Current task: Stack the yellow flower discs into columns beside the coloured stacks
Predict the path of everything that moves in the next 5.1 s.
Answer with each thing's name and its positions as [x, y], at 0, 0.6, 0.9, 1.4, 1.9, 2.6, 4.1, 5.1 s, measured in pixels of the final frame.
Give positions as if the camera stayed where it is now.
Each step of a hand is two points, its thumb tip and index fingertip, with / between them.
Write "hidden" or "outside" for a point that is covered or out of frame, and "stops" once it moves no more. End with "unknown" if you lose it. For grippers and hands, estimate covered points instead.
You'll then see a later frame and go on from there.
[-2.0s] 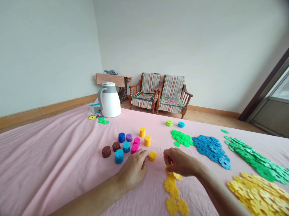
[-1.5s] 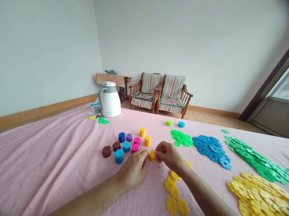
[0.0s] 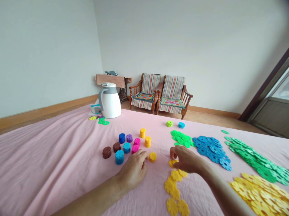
yellow flower disc: [174, 162] [162, 154] [153, 156] [153, 156] [153, 156] hidden hidden hidden
yellow flower disc: [171, 164] [171, 164] [171, 164] [171, 164] [166, 160] [153, 155] [153, 155] hidden
yellow flower disc: hidden hidden hidden hidden hidden hidden [180, 169] [153, 155]
right hand: [178, 165]/[173, 160] [167, 154]/[166, 155] [157, 155]/[157, 154] [168, 155]/[167, 156] [168, 160]/[169, 159] [157, 155]/[157, 153] [182, 179]/[174, 171] [157, 151]/[156, 153]

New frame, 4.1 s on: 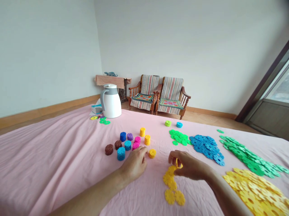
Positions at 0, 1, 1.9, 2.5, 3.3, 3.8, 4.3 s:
yellow flower disc: [177, 163] [152, 152] [152, 152] [152, 152] hidden hidden hidden
yellow flower disc: hidden hidden [177, 164] [163, 152] [152, 151] stops
right hand: [178, 173]/[171, 166] [156, 148]/[155, 150] [180, 172]/[174, 166] [165, 150]/[167, 152] [157, 149]/[157, 151] [156, 159]/[152, 151] [153, 156]/[151, 150]

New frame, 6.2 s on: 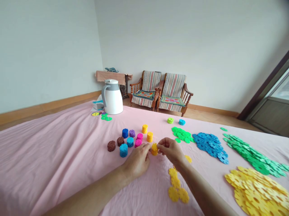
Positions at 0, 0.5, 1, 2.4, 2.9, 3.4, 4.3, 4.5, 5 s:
yellow flower disc: [188, 159] [188, 159] [188, 159] [188, 159] [189, 157] [171, 161] [157, 146] stops
left hand: [145, 157]/[155, 153] [145, 157]/[154, 153] [152, 155]/[151, 155] [155, 150]/[147, 136] unknown
right hand: [158, 146]/[159, 146] [164, 145]/[163, 146] [165, 147]/[163, 148] [197, 159]/[190, 153] [194, 161]/[191, 156] [176, 162]/[175, 157] [193, 150]/[191, 150] [194, 151]/[191, 150] [192, 152]/[190, 152]

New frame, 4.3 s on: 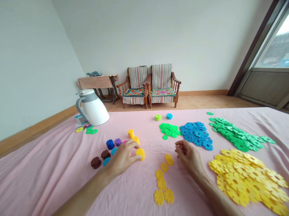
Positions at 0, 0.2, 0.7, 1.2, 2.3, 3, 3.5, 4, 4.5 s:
yellow flower disc: [170, 161] [170, 161] [170, 161] [170, 161] [158, 167] [140, 152] stops
left hand: [141, 156]/[140, 151] [141, 155]/[142, 151] [141, 157]/[144, 147] [142, 157]/[145, 152] [159, 173]/[163, 162] [143, 155]/[144, 149] [139, 154]/[136, 154] [132, 161]/[133, 167] [134, 160]/[137, 164]
right hand: [177, 147]/[176, 146] [178, 147]/[176, 147] [177, 149]/[175, 149] [176, 149]/[175, 151] [161, 165]/[162, 159] [168, 154]/[167, 154] [166, 157]/[162, 157] [155, 158]/[146, 156] [150, 157]/[146, 159]

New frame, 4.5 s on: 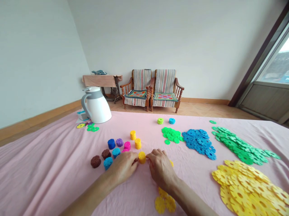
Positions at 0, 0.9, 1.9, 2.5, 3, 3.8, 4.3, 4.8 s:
yellow flower disc: [161, 180] [161, 180] [154, 183] [142, 155] [142, 155] [142, 155] hidden hidden
yellow flower disc: [166, 173] [166, 173] [166, 173] [166, 173] [166, 173] [165, 178] [140, 151] [142, 155]
left hand: [135, 162]/[139, 167] [154, 183]/[161, 181] [150, 188]/[158, 181] [139, 159]/[145, 154] [154, 168]/[157, 164] [164, 183]/[164, 175] [139, 156]/[141, 150] [140, 158]/[144, 153]
right hand: [152, 160]/[147, 163] [175, 148]/[169, 147] stops

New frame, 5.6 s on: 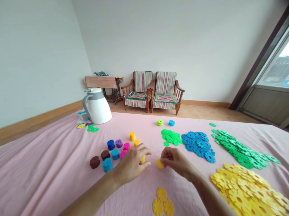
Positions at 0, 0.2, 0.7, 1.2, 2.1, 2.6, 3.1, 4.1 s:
yellow flower disc: [161, 163] [153, 162] [140, 154] [141, 156] [141, 155] hidden hidden hidden
yellow flower disc: [162, 194] [162, 194] [162, 194] [162, 194] [159, 197] [143, 160] [141, 155] [141, 155]
left hand: [149, 163]/[153, 157] [152, 168]/[158, 159] [141, 157]/[143, 151] [142, 162]/[144, 151] [155, 208]/[161, 197] [141, 166]/[147, 160] [142, 160]/[144, 154] outside/[161, 207]
right hand: [164, 163]/[164, 162] [156, 161]/[158, 159] [166, 149]/[167, 151] [166, 150]/[166, 152] [166, 151]/[165, 152] stops

